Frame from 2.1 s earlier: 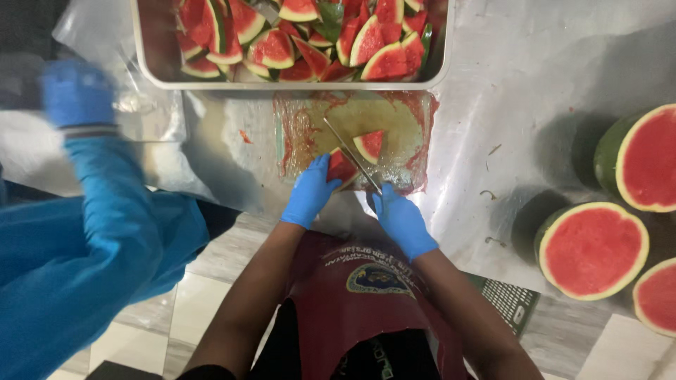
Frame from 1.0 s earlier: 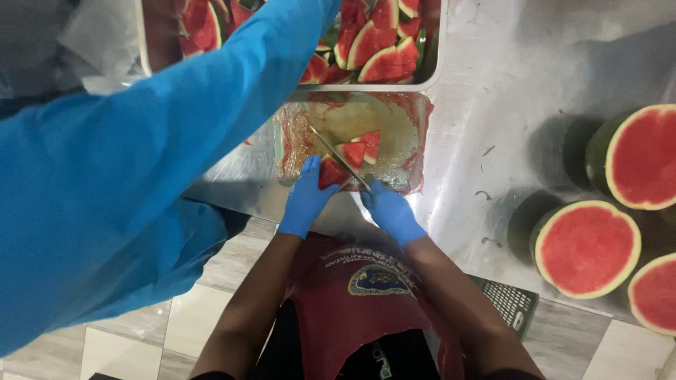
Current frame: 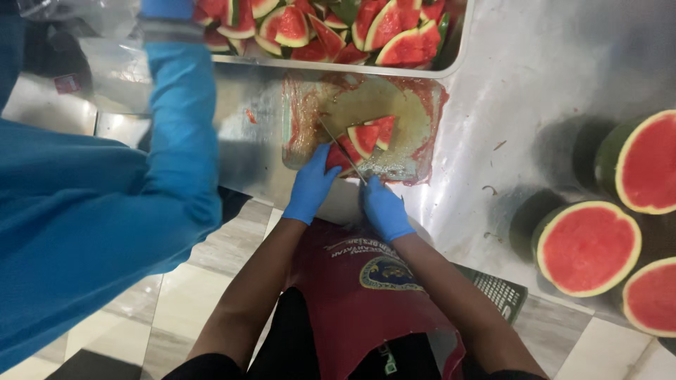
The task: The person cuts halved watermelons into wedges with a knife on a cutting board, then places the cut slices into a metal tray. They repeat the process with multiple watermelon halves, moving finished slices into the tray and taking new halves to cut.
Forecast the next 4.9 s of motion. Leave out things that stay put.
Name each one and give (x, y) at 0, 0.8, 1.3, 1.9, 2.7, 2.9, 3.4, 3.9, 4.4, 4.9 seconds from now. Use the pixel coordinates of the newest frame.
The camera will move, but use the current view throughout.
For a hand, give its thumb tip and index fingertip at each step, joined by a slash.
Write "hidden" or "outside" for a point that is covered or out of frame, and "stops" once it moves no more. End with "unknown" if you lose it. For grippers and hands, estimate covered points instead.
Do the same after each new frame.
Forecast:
steel kitchen knife: (346, 156) (344, 153) (336, 156) (399, 158) (448, 156) stops
bunch of watermelon slices: (338, 157) (340, 156) (338, 158) (341, 152) (298, 158) (265, 139) (254, 22) (247, 30) stops
triangular watermelon slice: (363, 138) (363, 138) (363, 138) (363, 138) (359, 133) (355, 137) (360, 151) (317, 73) (308, 70) (308, 70)
small watermelon end piece: (384, 130) (384, 130) (384, 130) (384, 130) (379, 121) (371, 125) (376, 132) (379, 125) (382, 147) (364, 119)
left hand: (339, 168)/(328, 144) (334, 162)/(324, 148) (333, 164)/(323, 150) (334, 171)/(327, 131) (310, 174)/(289, 152) (283, 150)/(269, 134) (271, 36)/outside (285, 118)/(283, 105) (372, 155)/(376, 134) (355, 132)/(356, 112)
right hand: (366, 187)/(372, 185) (364, 194)/(374, 192) (359, 189)/(364, 187) (405, 192)/(410, 185) (345, 133)/(388, 106) (346, 139)/(376, 119) (354, 161)/(372, 149) (313, 74)/(320, 61) (383, 163)/(392, 157) (380, 156)/(385, 139)

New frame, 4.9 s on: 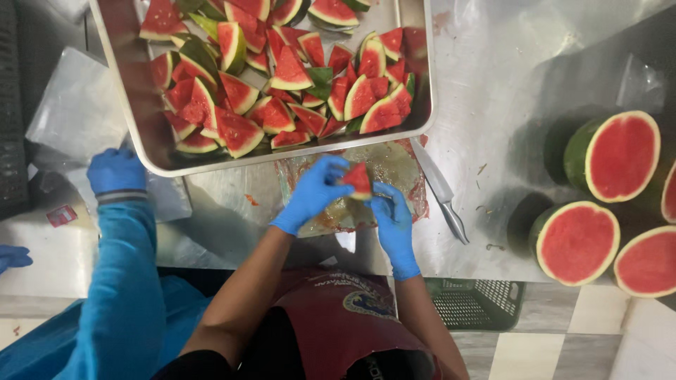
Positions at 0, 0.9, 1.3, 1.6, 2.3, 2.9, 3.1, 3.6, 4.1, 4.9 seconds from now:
steel kitchen knife: (440, 191) (440, 191) (440, 191) (440, 191) (440, 191) hidden hidden hidden (454, 202) (433, 222)
watermelon half: (577, 243) (577, 243) (561, 235) (465, 222) (353, 196) (353, 196) (353, 196) (353, 196) (332, 208) (334, 207)
left hand: (349, 188)/(344, 169) (444, 223)/(450, 209) (535, 219)/(529, 196) (432, 211)/(418, 191) (269, 180)/(252, 181) (276, 177)/(267, 189) (279, 191)/(270, 202) (285, 206)/(286, 219) (314, 198)/(297, 185) (304, 188)/(306, 179)
right hand: (376, 204)/(377, 188) (541, 283)/(544, 282) (550, 251)/(545, 244) (482, 235)/(482, 221) (398, 197)/(404, 183) (375, 168)/(387, 163) unknown

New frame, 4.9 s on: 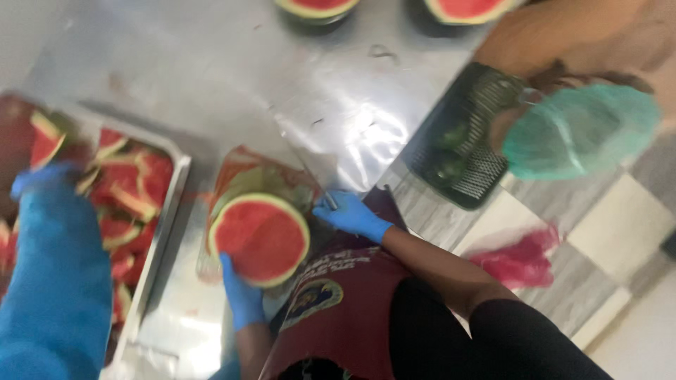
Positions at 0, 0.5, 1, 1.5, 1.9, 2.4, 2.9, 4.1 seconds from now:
steel kitchen knife: (309, 169) (261, 164) (309, 226) (310, 233) (310, 230) (303, 227) (285, 224) (257, 215)
watermelon half: (260, 240) (251, 226) (257, 232) (254, 231) (255, 232) (256, 230) (245, 225) (238, 212)
left hand: (226, 256)/(234, 243) (225, 253)/(228, 244) (229, 254)/(225, 250) (228, 259)/(221, 252) (229, 258)/(223, 252) (230, 256)/(225, 251) (216, 252)/(214, 246) (192, 227)/(194, 222)
right hand: (316, 208)/(323, 204) (283, 203)/(291, 198) (346, 232)/(352, 226) (348, 237)/(357, 231) (345, 234)/(354, 228) (336, 231)/(343, 223) (316, 226)/(321, 215) (293, 221)/(291, 207)

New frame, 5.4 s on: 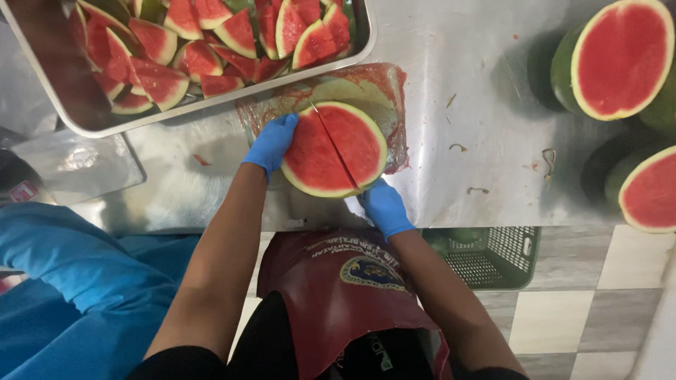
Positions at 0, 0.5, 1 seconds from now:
steel kitchen knife: (343, 160) (344, 146) (382, 189)
watermelon half: (333, 149) (313, 158) (315, 183)
left hand: (296, 113)/(300, 115) (284, 117)/(292, 114) (276, 165)/(277, 157)
right hand: (357, 191)/(362, 183) (356, 170)/(359, 161) (397, 224)/(400, 205)

